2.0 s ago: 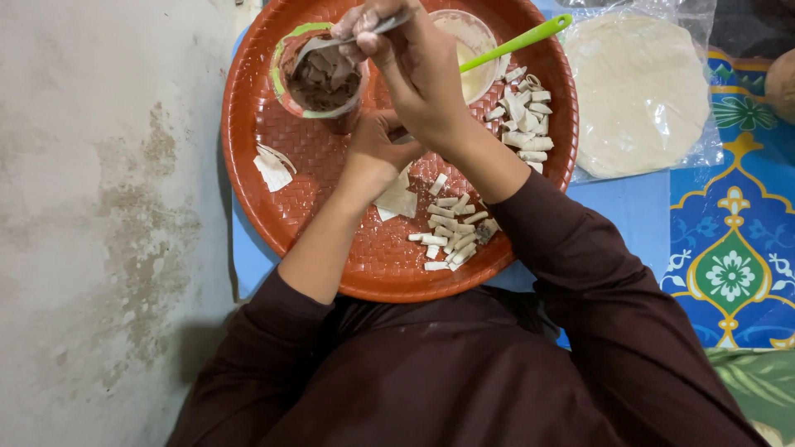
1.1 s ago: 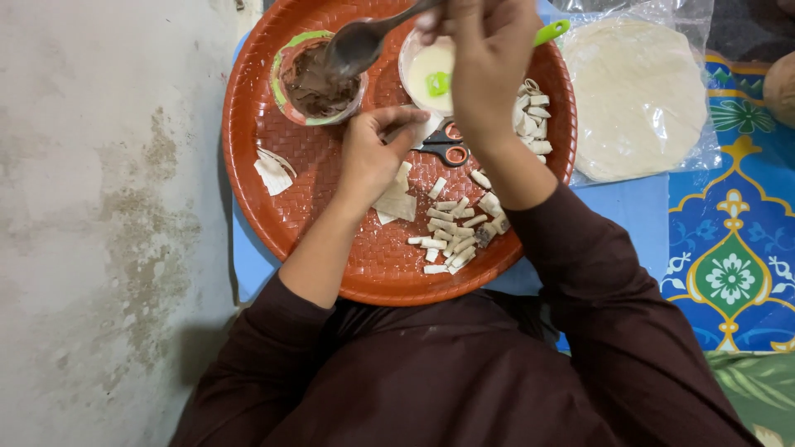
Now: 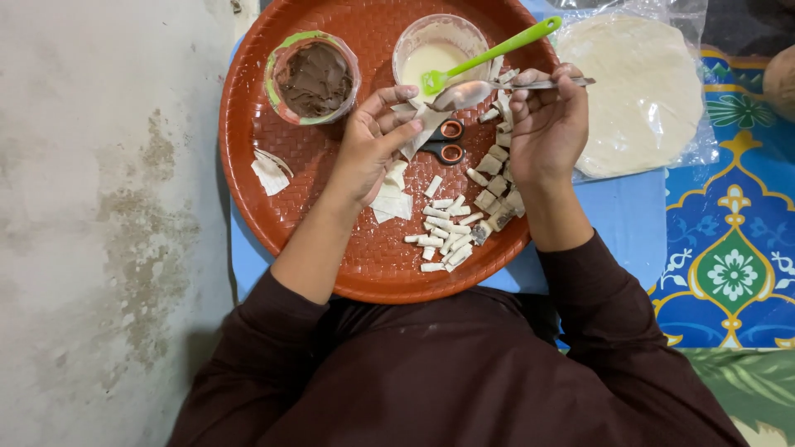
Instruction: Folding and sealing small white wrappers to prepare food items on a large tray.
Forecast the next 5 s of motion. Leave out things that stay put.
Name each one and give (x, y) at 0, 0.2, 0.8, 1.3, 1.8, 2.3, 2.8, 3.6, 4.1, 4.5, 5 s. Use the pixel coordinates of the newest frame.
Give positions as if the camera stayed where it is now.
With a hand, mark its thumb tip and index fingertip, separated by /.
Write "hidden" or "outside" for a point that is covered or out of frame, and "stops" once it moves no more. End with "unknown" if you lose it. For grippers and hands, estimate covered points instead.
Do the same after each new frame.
metal spoon: (503, 86) (500, 95) (502, 102) (513, 97) (417, 42) (359, 36) (367, 37) stops
left hand: (417, 129)/(410, 91) (416, 130)/(408, 91) (416, 133)/(410, 93) (415, 132)/(408, 96) (411, 133)/(404, 101) (409, 130)/(407, 103) (411, 126)/(403, 95) (419, 128)/(415, 95) (410, 127)/(414, 109) stops
right hand: (563, 81)/(561, 77) (558, 84)/(556, 79) (557, 80)/(556, 71) (573, 84)/(576, 71) (480, 21)/(488, 19) (404, 33)/outside (455, 99)/(466, 74) (449, 110)/(477, 80) (435, 125)/(461, 84) (431, 127)/(446, 87) (433, 128)/(445, 87)

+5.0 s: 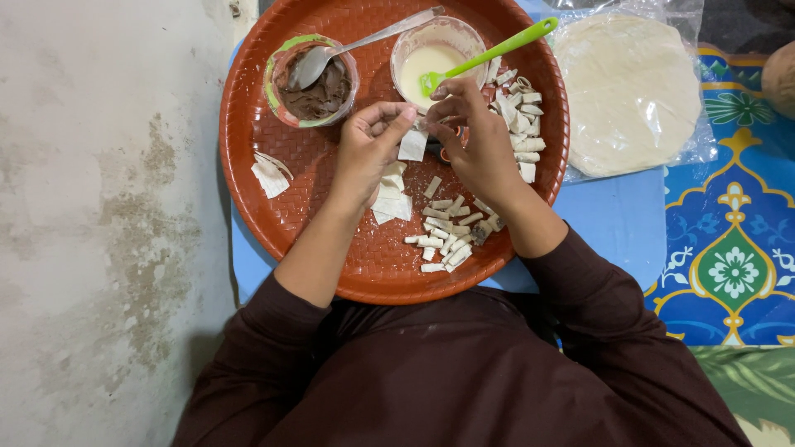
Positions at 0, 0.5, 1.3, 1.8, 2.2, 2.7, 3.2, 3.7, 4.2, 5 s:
left hand: (409, 117)/(411, 112) (412, 127)/(409, 107) (419, 123)/(415, 105) (425, 127)/(419, 110) (421, 123)/(418, 110) (422, 125)/(420, 114) (422, 122)/(410, 105) (423, 125)/(415, 110) (419, 123)/(414, 110) (420, 137)/(412, 121)
right hand: (430, 130)/(441, 90) (430, 133)/(440, 91) (426, 131)/(432, 116) (428, 126)/(437, 118) (430, 122)/(433, 116) (430, 123)/(436, 117) (428, 124)/(434, 113) (425, 124)/(430, 116) (427, 127)/(433, 118) (426, 132)/(439, 96)

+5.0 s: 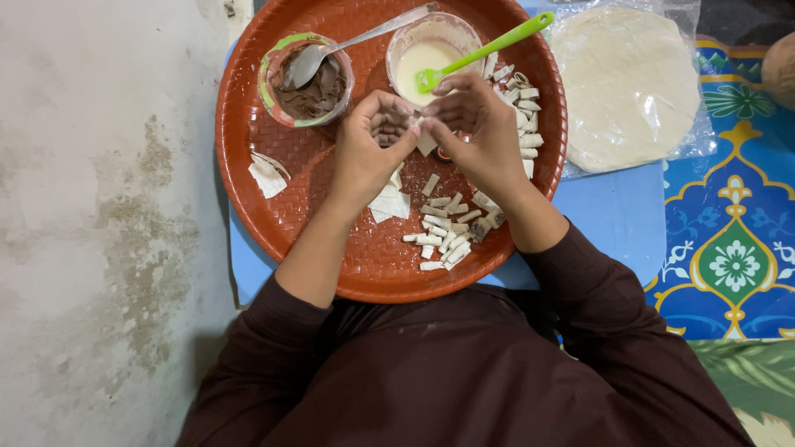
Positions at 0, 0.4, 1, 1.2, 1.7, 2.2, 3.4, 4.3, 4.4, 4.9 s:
green silicone brush: (486, 50) (484, 52) (472, 39) (502, 28) (499, 53) (499, 52) (487, 53) stops
small white pastry wrapper: (424, 135) (418, 123) (414, 106) (414, 103) (412, 105) (409, 109) (413, 111) (420, 113) stops
left hand: (417, 135)/(409, 119) (408, 128)/(399, 99) (411, 114)/(396, 97) (405, 110)/(392, 98) (404, 110)/(391, 99) (404, 112)/(391, 100) (405, 118)/(394, 98) (415, 124)/(405, 99) stops
right hand: (424, 129)/(436, 92) (484, 55)/(507, 19) (473, 44)/(470, 34) (505, 30)/(508, 25) (542, 19)/(528, 19) (526, 21)/(512, 9) (508, 33)/(518, 12) (427, 128)/(454, 109) (428, 128)/(453, 108) (431, 127)/(453, 100)

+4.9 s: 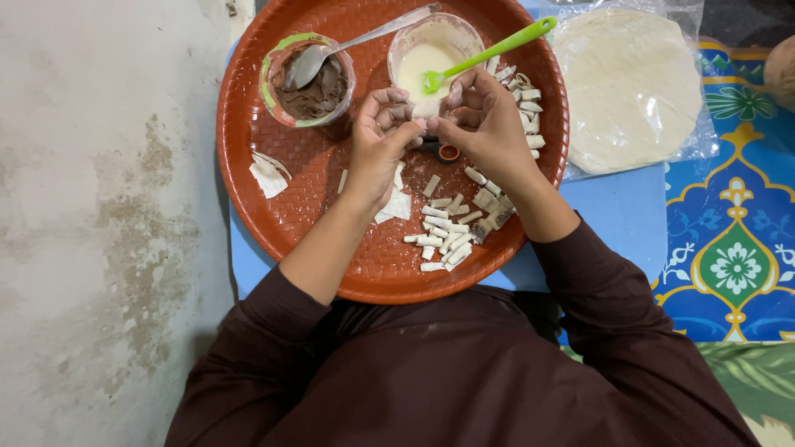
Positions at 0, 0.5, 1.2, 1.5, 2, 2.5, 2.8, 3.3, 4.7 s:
right hand: (432, 127)/(454, 100) (433, 125)/(453, 92) (434, 124)/(455, 88) (433, 126)/(454, 89) (438, 119)/(456, 85) (435, 124)/(455, 82) (438, 122)/(458, 81) (436, 122)/(461, 77) (439, 121)/(468, 68)

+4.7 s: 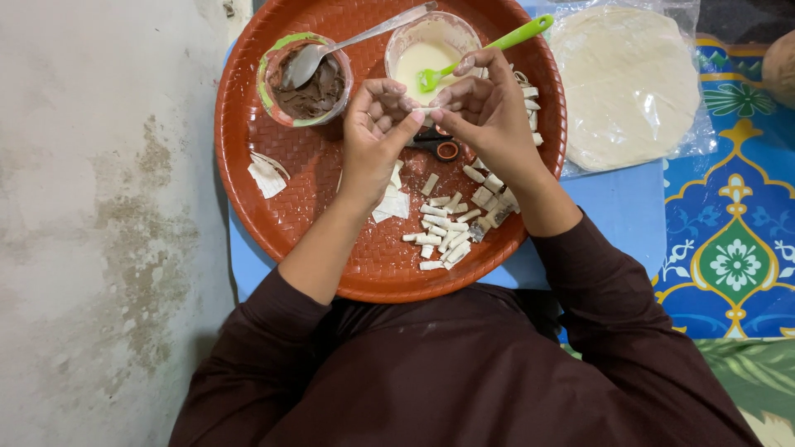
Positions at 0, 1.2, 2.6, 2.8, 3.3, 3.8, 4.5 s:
small white pastry wrapper: (424, 112) (425, 119) (422, 115) (426, 112) (426, 116) (440, 150) hidden
left hand: (416, 120)/(399, 90) (417, 122)/(397, 89) (406, 108)/(406, 90) (416, 110)/(412, 93) (416, 116)/(412, 105) (384, 98)/(399, 104) (378, 96)/(398, 114)
right hand: (437, 119)/(466, 65) (436, 130)/(471, 52) (437, 120)/(474, 61) (432, 124)/(463, 69) (432, 128)/(455, 75) (452, 156)/(451, 116) (400, 182)/(402, 165)

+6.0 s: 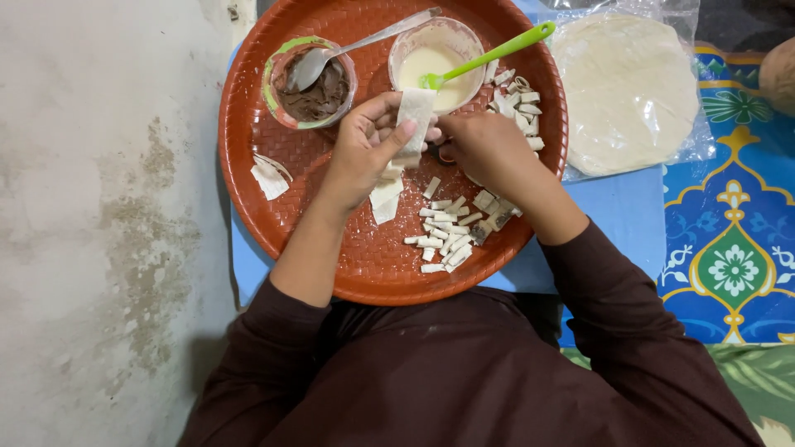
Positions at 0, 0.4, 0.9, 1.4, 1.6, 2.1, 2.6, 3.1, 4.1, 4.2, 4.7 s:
black and orange scissors: (441, 143) (443, 147) (473, 139) (527, 123) (522, 137) (513, 166) (500, 160) (496, 159) (484, 151) (478, 147) (445, 142)
long white pastry strip: (414, 122) (420, 131) (422, 125) (432, 126) (430, 142) (440, 154) (443, 155) (444, 157) (411, 149) (417, 149) (391, 151)
left hand: (414, 122)/(417, 99) (421, 127)/(400, 97) (420, 147)/(420, 84) (430, 150)/(434, 94) (430, 152)/(434, 92) (432, 180)/(447, 118) (434, 188)/(454, 127) (434, 192)/(456, 128) (403, 153)/(427, 143) (399, 153)/(421, 153) (402, 151)/(395, 154)
right hand: (451, 153)/(447, 138) (455, 144)/(446, 133) (497, 148)/(488, 127) (555, 150)/(556, 104) (548, 172)/(530, 129) (538, 189)/(505, 168) (535, 180)/(506, 168) (535, 175)/(492, 165) (521, 163)/(502, 138) (511, 157)/(500, 132) (476, 148)/(461, 131)

